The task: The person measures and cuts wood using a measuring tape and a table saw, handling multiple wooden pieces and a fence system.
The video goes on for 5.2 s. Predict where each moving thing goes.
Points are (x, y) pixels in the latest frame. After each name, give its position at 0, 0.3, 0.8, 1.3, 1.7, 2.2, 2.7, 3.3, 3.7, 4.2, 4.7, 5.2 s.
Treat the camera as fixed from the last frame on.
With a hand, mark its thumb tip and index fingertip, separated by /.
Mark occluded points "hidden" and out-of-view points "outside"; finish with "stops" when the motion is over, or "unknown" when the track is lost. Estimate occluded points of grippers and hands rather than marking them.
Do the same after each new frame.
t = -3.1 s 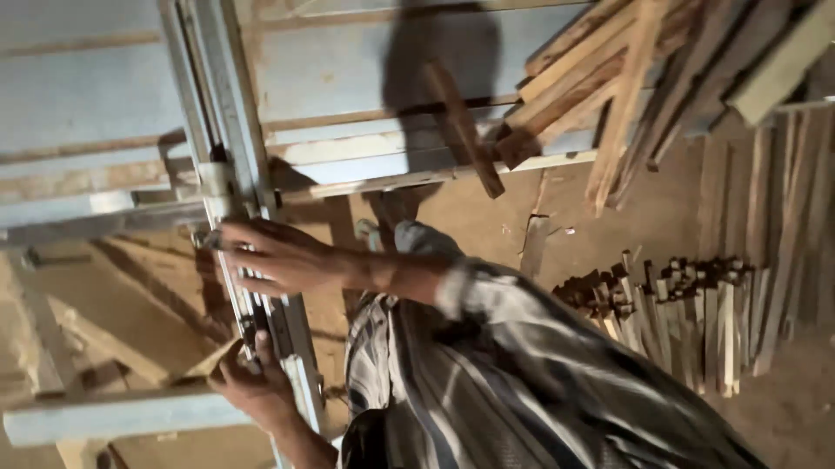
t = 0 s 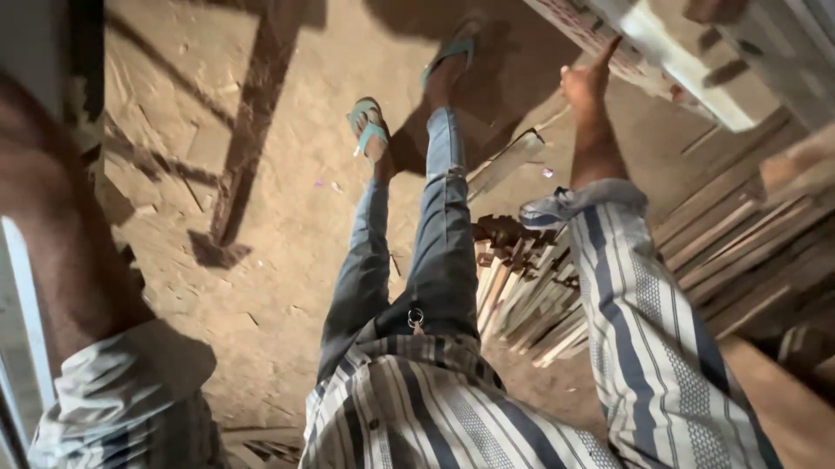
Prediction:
left hand: (11, 76)/outside outside outside outside outside outside (35, 58)/outside unknown
right hand: (563, 75)/(633, 46) (574, 66)/(647, 28) (586, 55)/(610, 44) (516, 144)/(521, 115) outside outside outside unknown

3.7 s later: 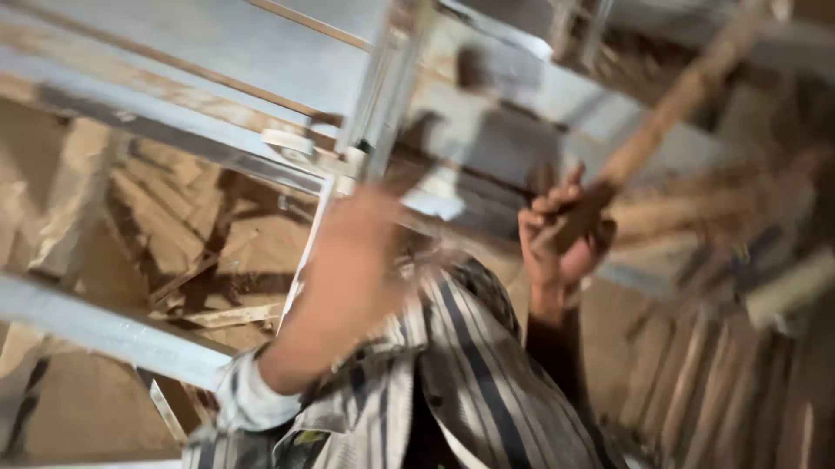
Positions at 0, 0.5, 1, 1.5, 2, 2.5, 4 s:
long wooden strip: (665, 117) (624, 34) outside outside (379, 6) outside outside
left hand: (443, 260)/(409, 229) (497, 152)/(488, 115) (467, 95)/(452, 117) (366, 172)/(352, 197) (334, 250)/(342, 254) (346, 117)/(344, 151) (338, 126)/(333, 129)
right hand: (612, 223)/(580, 173) (523, 138)/(496, 135) outside outside outside outside outside

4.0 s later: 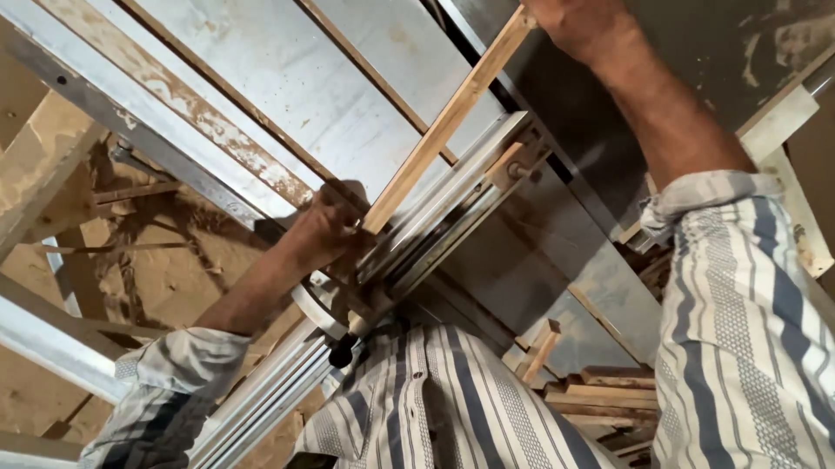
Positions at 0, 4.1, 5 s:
long wooden strip: (476, 85) (485, 130) (532, 79)
left hand: (373, 236)/(366, 230) (388, 218)/(392, 209) (396, 219)/(388, 218)

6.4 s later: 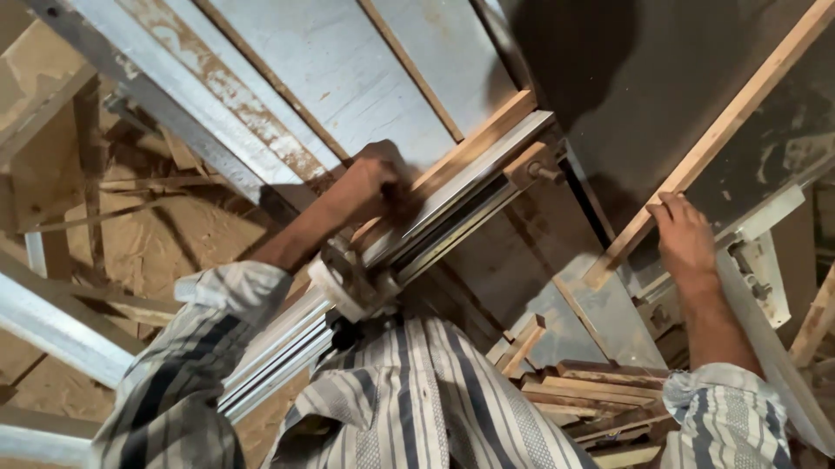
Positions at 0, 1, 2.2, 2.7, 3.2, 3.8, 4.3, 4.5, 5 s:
long wooden strip: (718, 137) outside stops
short cut wooden piece: (441, 172) (463, 150) (376, 155) (562, 373) (521, 359) (405, 359) (381, 379) (380, 392) (369, 460)
blue tape measure: hidden hidden hidden (651, 464) (592, 413) (574, 366) (531, 373) (522, 390) (536, 426)
sliding saw table with aluminium fence: (385, 267) (384, 264) (332, 339) stops
left hand: (393, 193)/(403, 192) (431, 193)/(432, 178) (452, 117)/(443, 100) (581, 410)/(611, 375) (557, 401)/(563, 360) (478, 396)/(471, 376) (468, 435)/(491, 380) (475, 446)/(487, 400) (440, 465)/(454, 451)
right hand: (665, 222)/(652, 206) (542, 317)/(555, 311) (618, 430)/(640, 438) (620, 360)/(639, 355) (572, 430)/(601, 392) (568, 363)/(566, 349) (519, 363)/(513, 357) (504, 380)/(497, 370) (510, 420)/(503, 405)

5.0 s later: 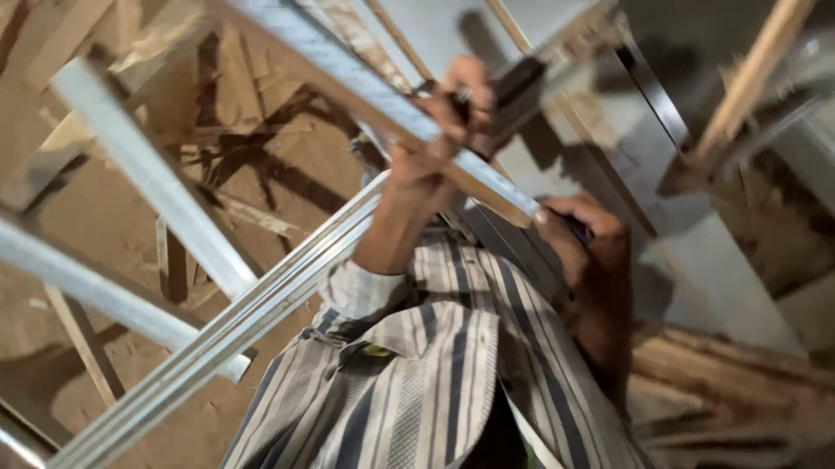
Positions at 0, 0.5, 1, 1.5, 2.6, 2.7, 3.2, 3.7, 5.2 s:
short cut wooden piece: (372, 115) (253, 131) (273, 112) (436, 85) (409, 100) (404, 102) (387, 104) (386, 108) (389, 112)
blue tape measure: (574, 228) hidden hidden (555, 302) (614, 227) (624, 221) (689, 195) (687, 202) (683, 201)
left hand: (444, 148)/(460, 139) (170, 119)/(241, 118) (233, 97)/(314, 62) (401, 59)/(428, 51) (320, 74)/(355, 51) (318, 76)/(353, 54) (315, 76)/(343, 48) (317, 80)/(344, 53) (321, 82)/(352, 59)
right hand: (543, 216)/(537, 211) (636, 217)/(644, 212) (654, 207)/(669, 209) (635, 233)/(631, 235) (634, 219)/(644, 222) (639, 219)/(648, 220) (640, 226)/(652, 226) (640, 228)/(653, 230) (642, 234)/(654, 237)

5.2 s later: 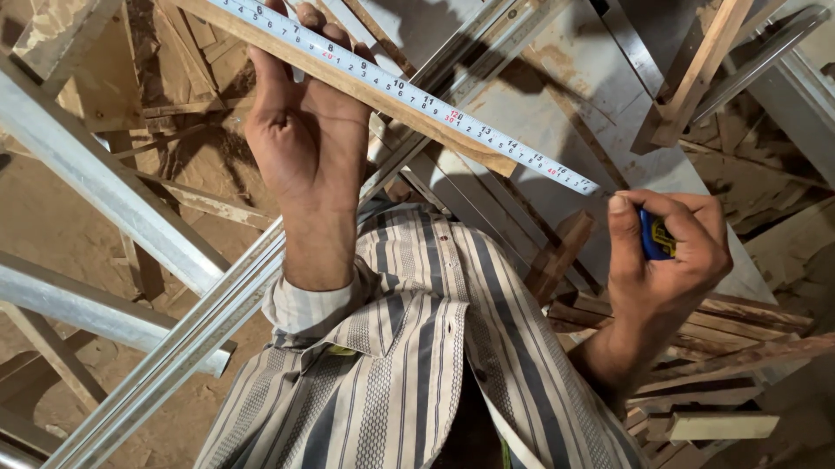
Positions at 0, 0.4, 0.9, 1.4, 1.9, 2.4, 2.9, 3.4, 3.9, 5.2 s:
long wooden strip: (706, 63) (706, 63) (706, 63) (706, 63) (706, 63) (706, 63) (706, 63) (706, 63) (706, 63) (729, 13)
short cut wooden piece: (339, 82) (341, 83) (421, 95) (571, 100) (573, 173) (623, 185) (635, 216) (639, 225) stops
blue tape measure: (656, 234) (657, 236) (635, 210) (602, 236) (585, 249) (668, 253) (693, 266) (687, 322) (666, 331) (666, 331)
left hand: (246, 53)/(278, 23) (254, 56)/(280, 20) (365, 67)/(405, 28) (582, 129)/(564, 114) (506, 206)/(505, 190) (443, 251)/(450, 222) (467, 247)/(470, 211) (461, 236)/(470, 203) (474, 228)/(479, 199) (632, 172)/(636, 162)
right hand: (616, 203)/(629, 204) (615, 203)/(628, 205) (653, 191)/(665, 169) (547, 202)/(555, 189) (561, 236)/(581, 239) (634, 247)/(661, 238) (670, 265)/(680, 251) (672, 309)/(694, 314) (667, 159)/(712, 157) (589, 296)/(628, 300)

